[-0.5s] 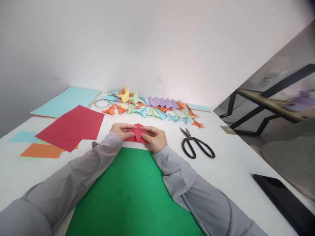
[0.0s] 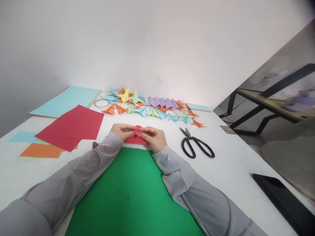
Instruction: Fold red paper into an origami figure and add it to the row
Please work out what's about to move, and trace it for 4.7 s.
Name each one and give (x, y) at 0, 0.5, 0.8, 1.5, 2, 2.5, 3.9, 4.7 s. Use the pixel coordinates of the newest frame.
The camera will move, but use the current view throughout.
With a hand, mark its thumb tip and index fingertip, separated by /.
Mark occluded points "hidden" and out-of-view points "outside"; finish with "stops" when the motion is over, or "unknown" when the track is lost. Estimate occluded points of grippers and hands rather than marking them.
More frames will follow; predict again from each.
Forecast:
left hand: (139, 132)/(137, 128) (138, 130)/(137, 130) (138, 130)/(136, 130) (139, 132)/(134, 132) (139, 133)/(131, 131) (139, 131)/(133, 130) stops
right hand: (138, 134)/(138, 130) (139, 131)/(140, 133) (140, 130)/(143, 133) (140, 131)/(143, 133) (139, 132)/(143, 132) (140, 133)/(143, 132) (140, 132)/(140, 135) (138, 135)/(140, 137)

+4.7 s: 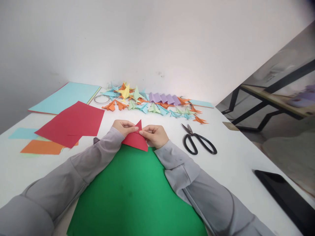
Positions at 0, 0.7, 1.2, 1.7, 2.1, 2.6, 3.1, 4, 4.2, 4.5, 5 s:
left hand: (141, 128)/(136, 127) (141, 128)/(136, 126) (139, 121)/(137, 126) (140, 130)/(136, 128) (140, 130)/(136, 128) (142, 134)/(137, 128) (141, 133)/(137, 128) (142, 133)/(136, 126) (142, 132)/(136, 126) (141, 133)/(138, 127) (140, 131)/(139, 125)

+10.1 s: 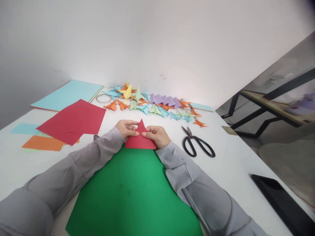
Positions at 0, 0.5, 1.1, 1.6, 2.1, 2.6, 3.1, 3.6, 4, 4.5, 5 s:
small folded red origami paper: (141, 138) (142, 136) (143, 137) (142, 139) (140, 144) (143, 134) (147, 129) (147, 127) (149, 128) (148, 129) (147, 123)
left hand: (141, 134)/(141, 124) (139, 132)/(141, 122) (139, 133)/(141, 123) (143, 131)/(141, 126) (143, 125)/(140, 129) (139, 126)/(136, 124) (142, 129)/(137, 124) (143, 129)/(140, 124) (143, 132)/(142, 122) (145, 136)/(145, 125) (143, 126)/(141, 123)
right hand: (142, 134)/(143, 134) (143, 133)/(144, 133) (145, 132)/(150, 135) (143, 134)/(148, 136) (140, 138)/(146, 139) (157, 119)/(147, 128) (143, 129)/(144, 127) (141, 130)/(141, 129) (144, 128)/(145, 127) (143, 130)/(143, 129) (155, 125)/(145, 124)

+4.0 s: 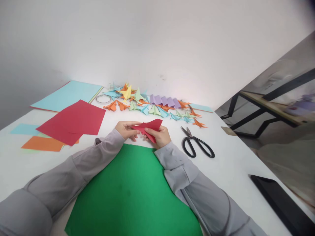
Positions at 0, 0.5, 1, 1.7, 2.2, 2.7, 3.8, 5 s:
left hand: (143, 133)/(142, 123) (144, 137)/(145, 125) (143, 127)/(141, 124) (143, 130)/(140, 129) (144, 132)/(141, 132) (143, 130)/(142, 131) (142, 130)/(142, 129) (141, 132)/(142, 132)
right hand: (144, 128)/(145, 127) (142, 131)/(143, 130) (154, 126)/(144, 124) (142, 130)/(143, 130) (142, 131)/(142, 131) stops

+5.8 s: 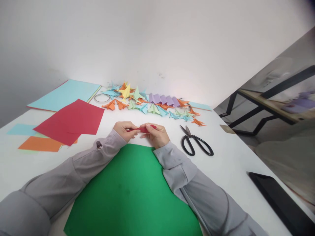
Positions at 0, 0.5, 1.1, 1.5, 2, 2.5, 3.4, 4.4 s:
right hand: (145, 125)/(142, 127) (151, 120)/(142, 127) (140, 129)/(140, 131) (140, 130)/(140, 132) (147, 122)/(140, 130) (141, 128)/(141, 128) (143, 127)/(144, 125) (140, 129)/(141, 133)

